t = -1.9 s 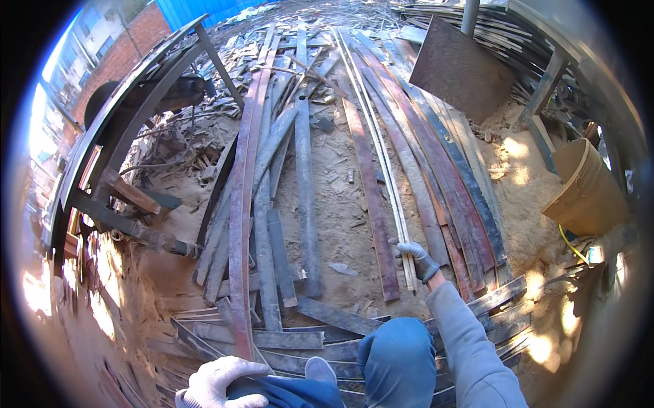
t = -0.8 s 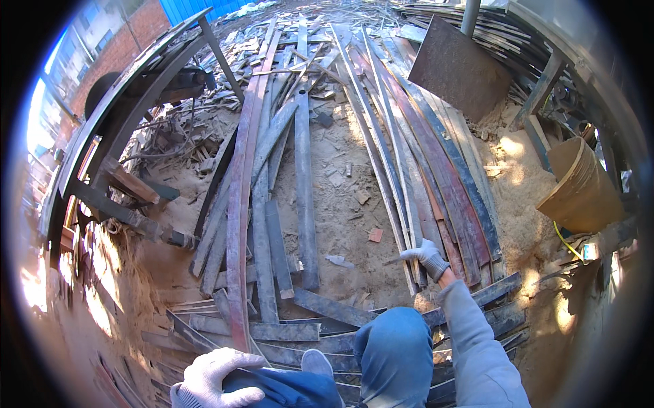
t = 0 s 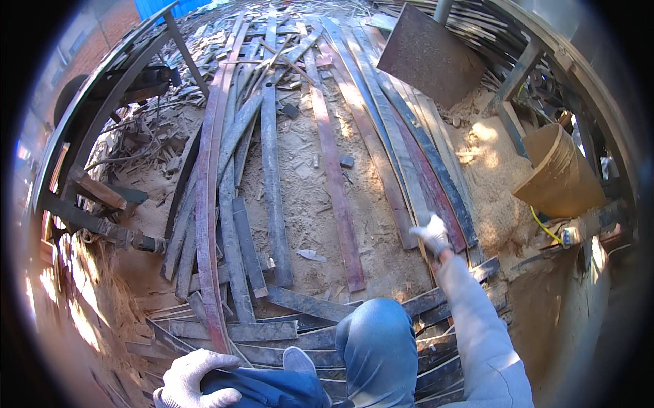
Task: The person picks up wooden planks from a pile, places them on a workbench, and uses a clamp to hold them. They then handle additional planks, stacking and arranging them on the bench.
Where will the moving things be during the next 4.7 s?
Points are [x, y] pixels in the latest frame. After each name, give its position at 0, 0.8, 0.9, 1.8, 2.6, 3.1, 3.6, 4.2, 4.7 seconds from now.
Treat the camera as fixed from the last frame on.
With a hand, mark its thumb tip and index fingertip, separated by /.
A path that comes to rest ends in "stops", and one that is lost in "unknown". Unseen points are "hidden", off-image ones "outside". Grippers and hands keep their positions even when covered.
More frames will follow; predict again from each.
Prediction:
bundle of long reddish wooden planks: [208, 158] [208, 158] [208, 158] [208, 158] [208, 158] [208, 158] [208, 158] [204, 184] [214, 180]
long reddish wooden plank: [334, 173] [357, 137] [363, 137] [385, 225] [385, 218] [400, 221] [409, 223] [352, 181] [357, 182]
left hand: [249, 396]/[234, 362] [247, 402]/[230, 368] [248, 395]/[236, 361] [394, 256]/[416, 272] [401, 254]/[398, 249] [390, 279]/[388, 269] [359, 297]/[359, 291] [238, 318]/[203, 311] [243, 322]/[240, 311]
right hand: [412, 231]/[424, 216] [385, 212]/[402, 199] [397, 208]/[412, 195] outside [426, 392]/[432, 394] [426, 325]/[426, 335] [421, 312]/[414, 328] [408, 284]/[410, 295] [393, 302]/[407, 291]

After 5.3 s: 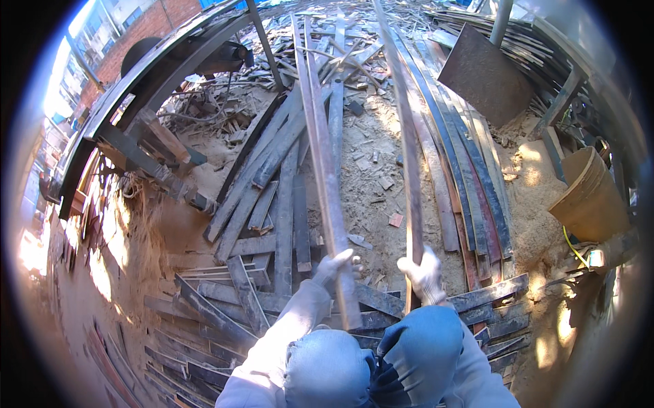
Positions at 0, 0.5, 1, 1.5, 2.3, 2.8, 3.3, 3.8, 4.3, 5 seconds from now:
bundle of long reddish wooden planks: [321, 153] [326, 159] [256, 169] [256, 172] [268, 162] outside hidden hidden hidden hidden
short dark gray plank: [271, 243] [271, 243] [271, 243] [271, 243] [387, 242] [213, 99] hidden hidden hidden hidden
left hand: [349, 249]/[353, 251] [335, 261]/[360, 260] [231, 270]/[256, 262] [231, 269]/[256, 265] [271, 289]/[259, 273] unknown
right hand: [400, 262]/[412, 251] [344, 276]/[358, 255] [333, 246]/[349, 238] [332, 239]/[336, 244] [386, 248]/[390, 251] [292, 119]/[249, 205] unknown

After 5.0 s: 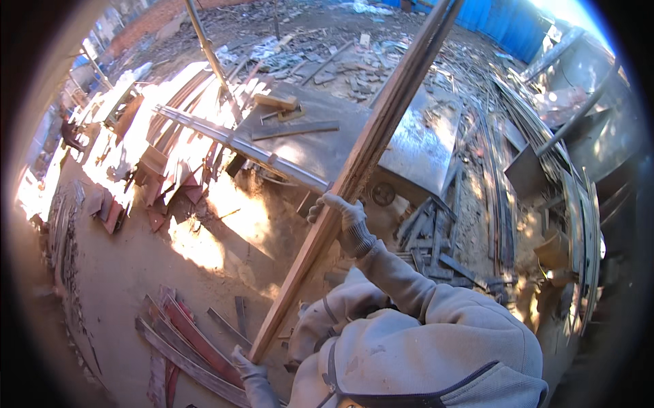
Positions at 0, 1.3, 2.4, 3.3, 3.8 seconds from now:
bundle of long reddish wooden planks: [363, 158] [255, 156] [384, 119] [288, 147] [290, 139]
left hand: [262, 359]/[243, 353] [194, 148]/[199, 138] [332, 119]/[373, 95] [286, 136]/[286, 139] [284, 121]/[277, 108]
right hand: [327, 197]/[323, 200] [372, 156]/[359, 159] [318, 210]/[335, 210] [379, 219]/[390, 205] [373, 185]/[382, 171]

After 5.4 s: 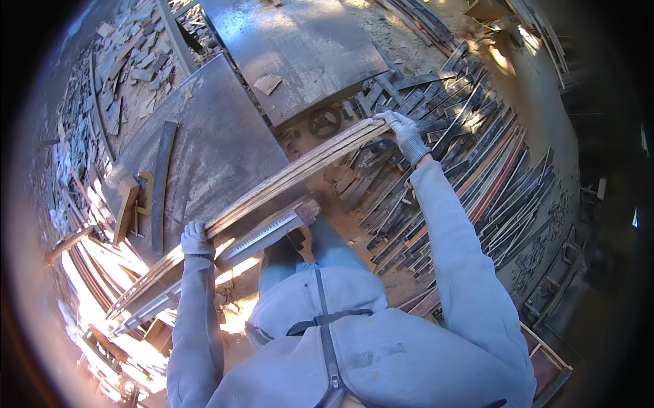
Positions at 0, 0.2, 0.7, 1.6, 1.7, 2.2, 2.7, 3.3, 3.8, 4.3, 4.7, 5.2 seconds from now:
bundle of long reddish wooden planks: [245, 207] [225, 220] [234, 212] [225, 220] [222, 224] [208, 234] [209, 224] [206, 218] [204, 212] [201, 210] [198, 205] [198, 219]
sliding metal saw table with ruler fence: [204, 158] [204, 158] [204, 158] [204, 158] [204, 158] [204, 158] [197, 151] [191, 136] [184, 137] [181, 135] [180, 136] [186, 147]
left hand: [211, 238]/[204, 223] [210, 235]/[203, 218] [238, 224]/[230, 200] [234, 224]/[231, 206] [233, 226]/[231, 209] [222, 235]/[215, 218] [227, 219]/[215, 208] [224, 209]/[211, 201] [222, 203]/[208, 196] [219, 200]/[206, 193] [217, 195]/[203, 189] [222, 204]/[213, 196]
right hand: [386, 114]/[375, 118] [339, 135]/[337, 134] [335, 136]/[327, 137] [332, 126]/[343, 124] [281, 173]/[288, 156] [259, 194]/[258, 189] [265, 186]/[261, 178] [251, 184]/[248, 175] [249, 182]/[246, 172] [245, 178]/[242, 168] [242, 177]/[240, 162] [259, 177]/[253, 167]

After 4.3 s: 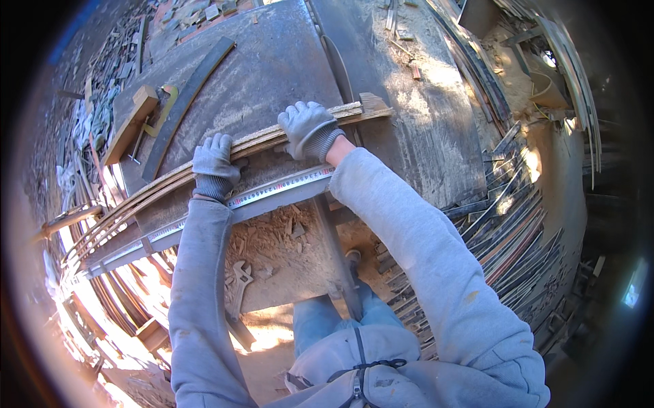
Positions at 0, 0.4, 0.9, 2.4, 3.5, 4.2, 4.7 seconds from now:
bundle of long reddish wooden planks: [217, 158] [215, 152] [209, 170] [98, 254] hidden [110, 312] [121, 373]
sliding metal saw table with ruler fence: [227, 87] [225, 87] [225, 95] [214, 138] stops
left hand: [242, 161]/[231, 143] [242, 153]/[230, 136] [245, 165]/[239, 147] [91, 377]/[95, 312] [187, 406]/[178, 381] outside outside/[267, 405]
right hand: [288, 136]/[289, 124] [283, 137]/[288, 116] [303, 144]/[301, 128] [405, 300]/[416, 277] unknown

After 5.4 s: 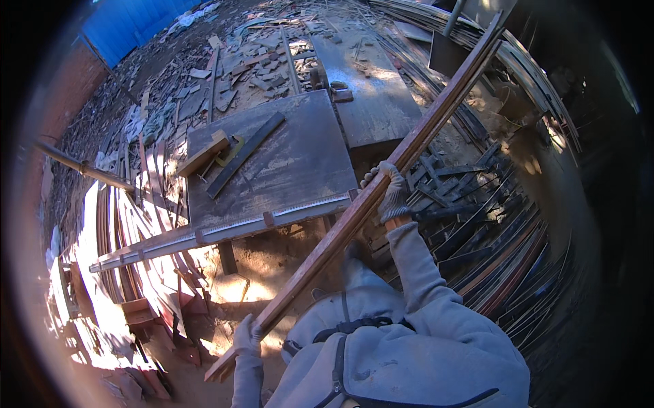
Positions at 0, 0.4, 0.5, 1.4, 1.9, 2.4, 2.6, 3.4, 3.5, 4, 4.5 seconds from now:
bundle of long reddish wooden planks: [373, 194] [276, 260] [246, 273] [317, 170] [266, 200] [322, 187] [354, 195] [366, 194] [366, 194] [363, 178] [367, 157]
sliding metal saw table with ruler fence: [271, 158] [271, 158] [271, 158] [271, 158] [271, 158] [271, 158] [271, 158] [271, 158] [271, 158] [269, 152] [267, 133]
left hand: [261, 325]/[250, 315] [141, 341]/[131, 365] [126, 341]/[125, 372] [130, 260]/[134, 266] [138, 253]/[146, 255] [211, 189]/[213, 192] [303, 197]/[288, 179] [321, 222]/[306, 187] [319, 219]/[307, 189] [306, 195]/[298, 171] [295, 192]/[287, 164]
right hand: [384, 162]/[380, 170] [409, 136]/[403, 144] [411, 133]/[405, 140] [366, 126]/[401, 120] [368, 153]/[358, 147] [455, 166]/[449, 153] [470, 176]/[463, 161] [465, 172]/[458, 160] [466, 174]/[458, 161] [455, 160]/[454, 157] [438, 149]/[435, 142]

